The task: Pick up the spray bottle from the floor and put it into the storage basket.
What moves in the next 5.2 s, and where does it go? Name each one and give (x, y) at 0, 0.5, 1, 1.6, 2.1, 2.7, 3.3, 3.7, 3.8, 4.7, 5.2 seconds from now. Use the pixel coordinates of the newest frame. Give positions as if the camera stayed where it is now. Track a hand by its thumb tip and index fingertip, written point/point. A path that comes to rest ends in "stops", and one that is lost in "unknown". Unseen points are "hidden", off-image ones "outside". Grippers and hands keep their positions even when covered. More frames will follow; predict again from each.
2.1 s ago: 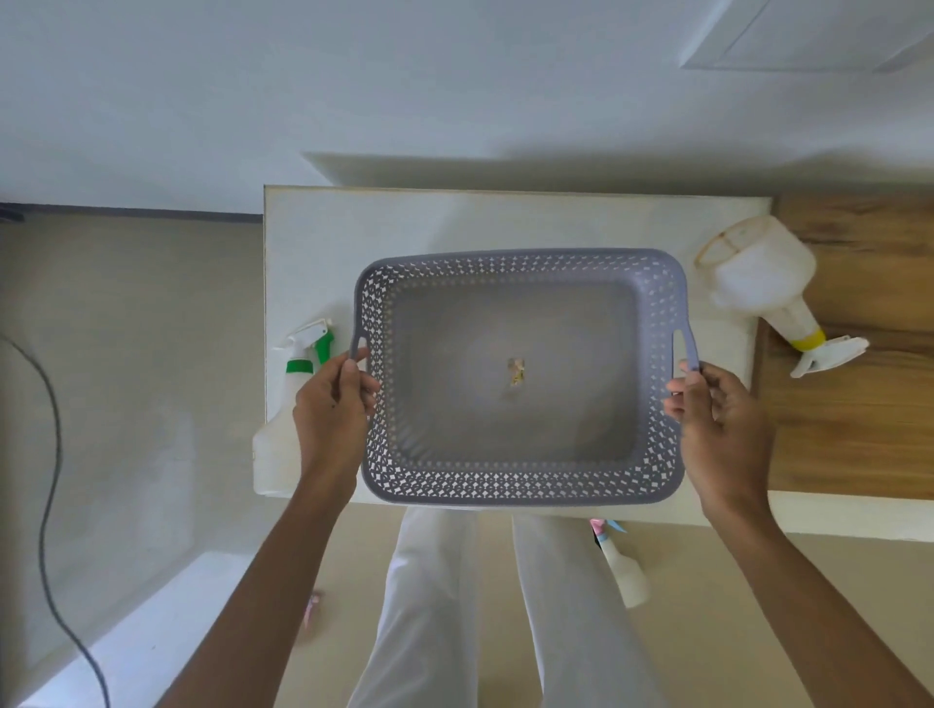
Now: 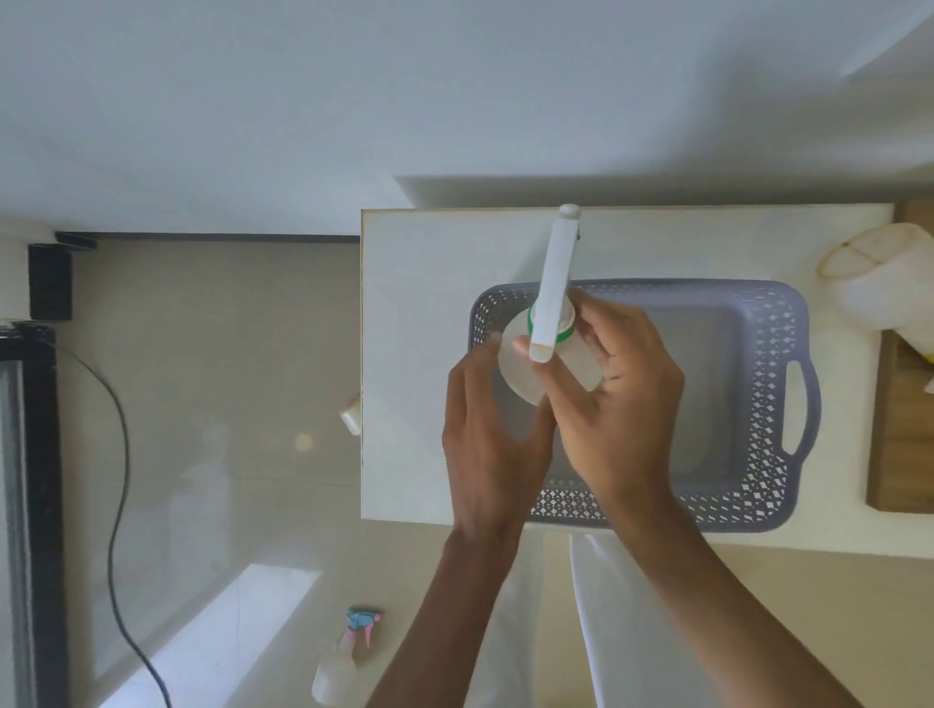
spray bottle with green collar and trigger: (546, 339) (523, 341) stops
spray bottle with yellow collar and all-white head: (890, 288) (890, 288) (890, 288) (890, 288) (915, 276) (677, 354) (625, 346) stops
right hand: (523, 341)/(553, 301) (515, 356)/(531, 324) (644, 360)/(674, 316) outside outside (743, 366)/(756, 338) (647, 368)/(674, 335) (637, 386)/(687, 339) (682, 423)/(736, 382) (671, 587)/(697, 572) (682, 588)/(693, 581)

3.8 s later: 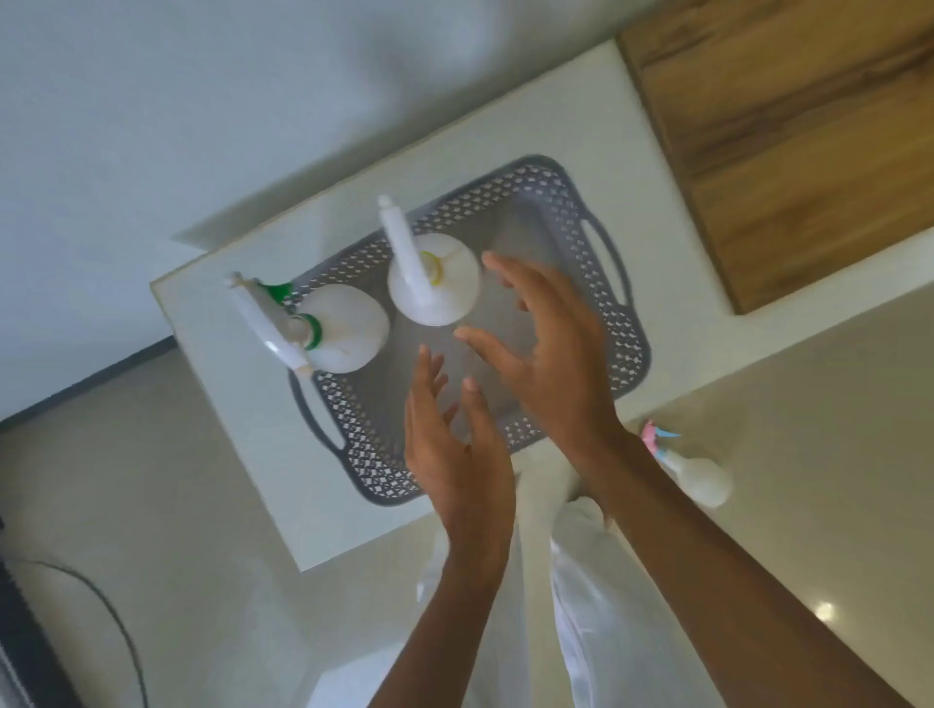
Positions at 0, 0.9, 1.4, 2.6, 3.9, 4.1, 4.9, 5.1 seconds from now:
spray bottle with pink head and blue trigger: (690, 472) (690, 472) (687, 478) (557, 241) (531, 223) stops
left hand: (464, 377)/(421, 345) (673, 494)/(669, 457) (678, 491)/(665, 481) (557, 280)/(496, 245) outside outside (338, 565)/(304, 564) (333, 579)/(322, 571)
right hand: (467, 323)/(496, 260) (668, 480)/(685, 454) (676, 476)/(683, 464) (553, 259)/(577, 215) (381, 611)/(374, 558) outside/(261, 671) (321, 477)/(312, 475) (338, 488)/(317, 480)

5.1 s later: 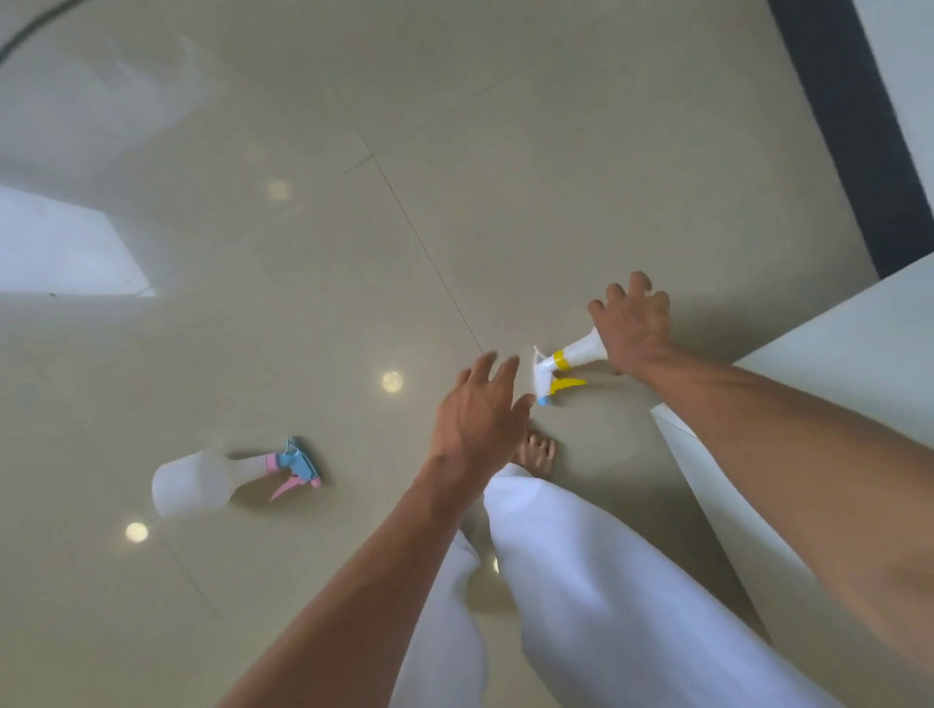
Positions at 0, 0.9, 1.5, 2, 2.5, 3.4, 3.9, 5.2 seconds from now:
spray bottle with yellow trigger and blue nozzle: (598, 345) outside outside outside outside stops
spray bottle with blue head and pink trigger: (226, 476) (226, 476) (226, 476) (226, 476) (226, 476) (226, 476) (312, 530) outside

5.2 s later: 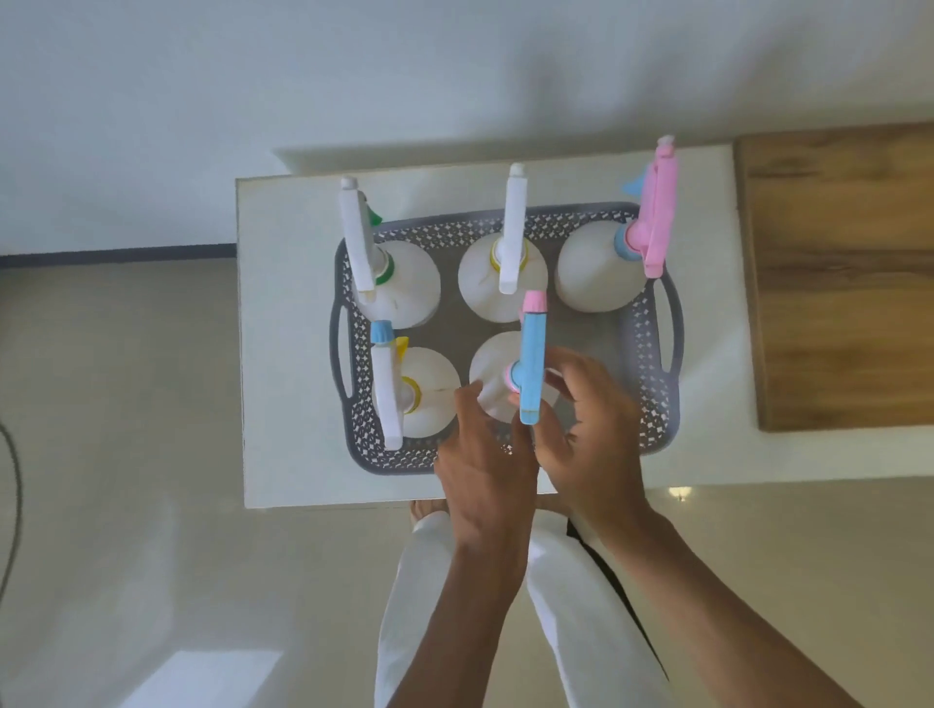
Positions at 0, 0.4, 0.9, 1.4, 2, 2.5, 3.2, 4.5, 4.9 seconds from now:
spray bottle with yellow collar and yellow nozzle: hidden hidden outside outside outside outside (683, 559) (621, 375) (625, 374)
left hand: (516, 409)/(484, 390) (514, 417)/(487, 387) outside/(567, 700) outside outside outside (683, 643)/(613, 498) (601, 482)/(594, 438) (226, 524)/(190, 505)
right hand: (536, 396)/(530, 363) (528, 398)/(535, 358) outside outside outside outside (713, 624)/(735, 555) (628, 412)/(662, 359) (652, 488)/(695, 474)

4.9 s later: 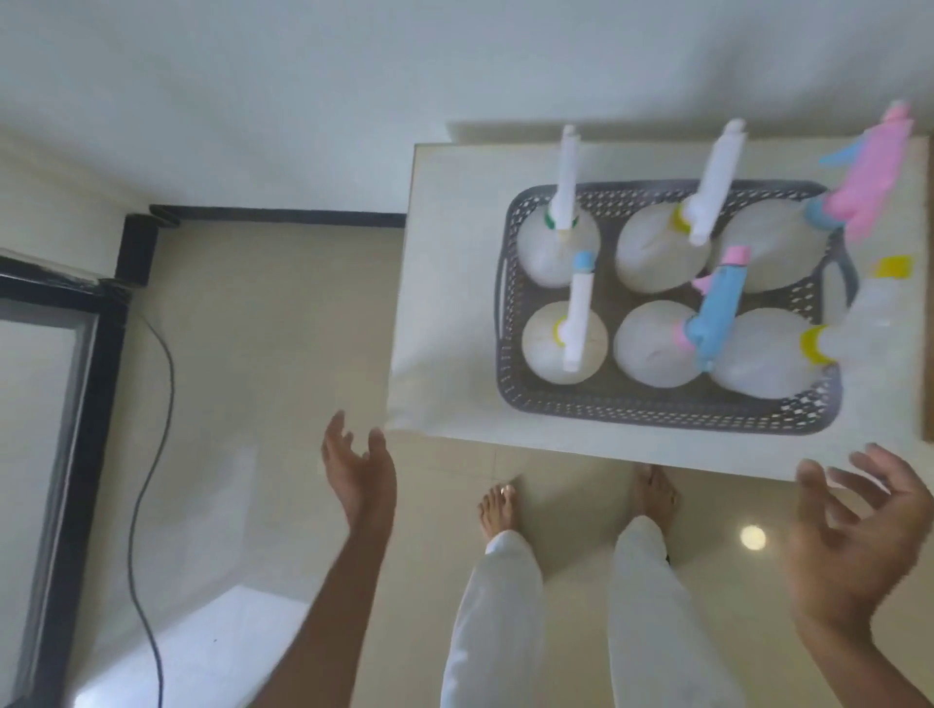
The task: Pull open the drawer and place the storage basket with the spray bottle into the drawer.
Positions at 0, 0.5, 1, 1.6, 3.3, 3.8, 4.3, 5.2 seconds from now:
gray plastic storage basket: (671, 307) (671, 307) (671, 307) (671, 307) (671, 307) (671, 307) (671, 307) (665, 325)
white cabinet drawer: hidden hidden (609, 461) (608, 477) (602, 598) stops
left hand: (374, 436)/(346, 416) (403, 463)/(404, 418) (419, 469)/(392, 435) (556, 571)/(546, 496) outside/(539, 707) unknown
right hand: (813, 462)/(873, 449) (627, 493)/(663, 462) (628, 529)/(663, 480) (610, 599)/(649, 527) outside outside (897, 343)/(879, 369) unknown

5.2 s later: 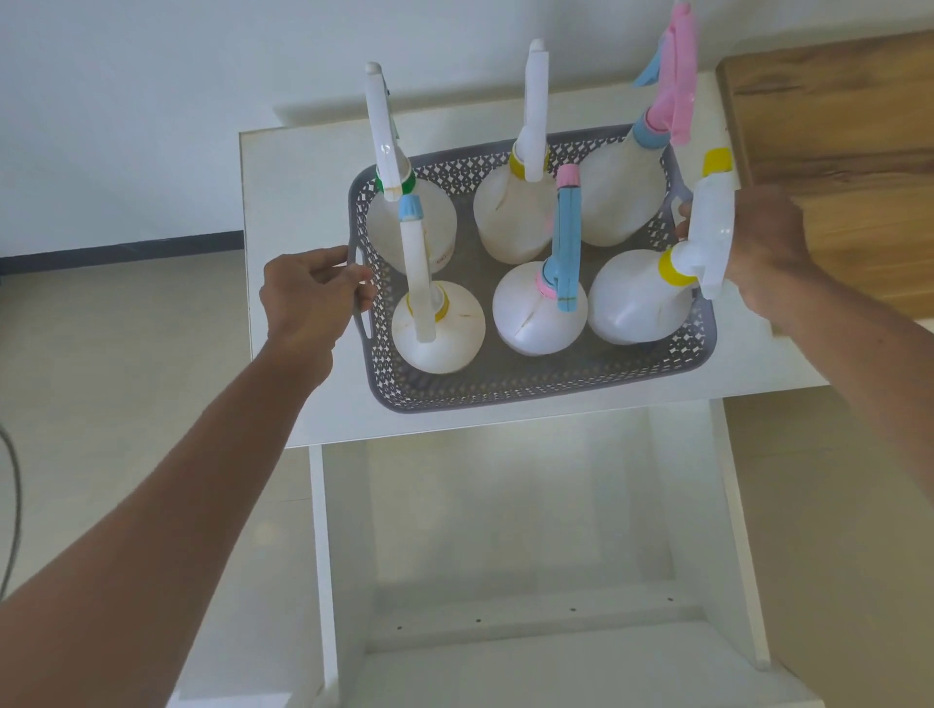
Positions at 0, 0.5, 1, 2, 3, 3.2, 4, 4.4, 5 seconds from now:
gray plastic storage basket: (530, 270) (550, 384) (521, 563) (511, 538) (512, 518) (510, 522) (529, 577) stops
white cabinet drawer: (533, 562) (533, 562) (533, 562) (533, 562) (533, 562) (533, 562) (536, 576) (534, 559) (523, 500)
left hand: (361, 275)/(351, 258) (351, 388)/(346, 361) (327, 544)/(326, 513) (398, 541)/(398, 526) (419, 524)/(412, 509) (417, 526)/(402, 508) outside outside outside/(487, 611)

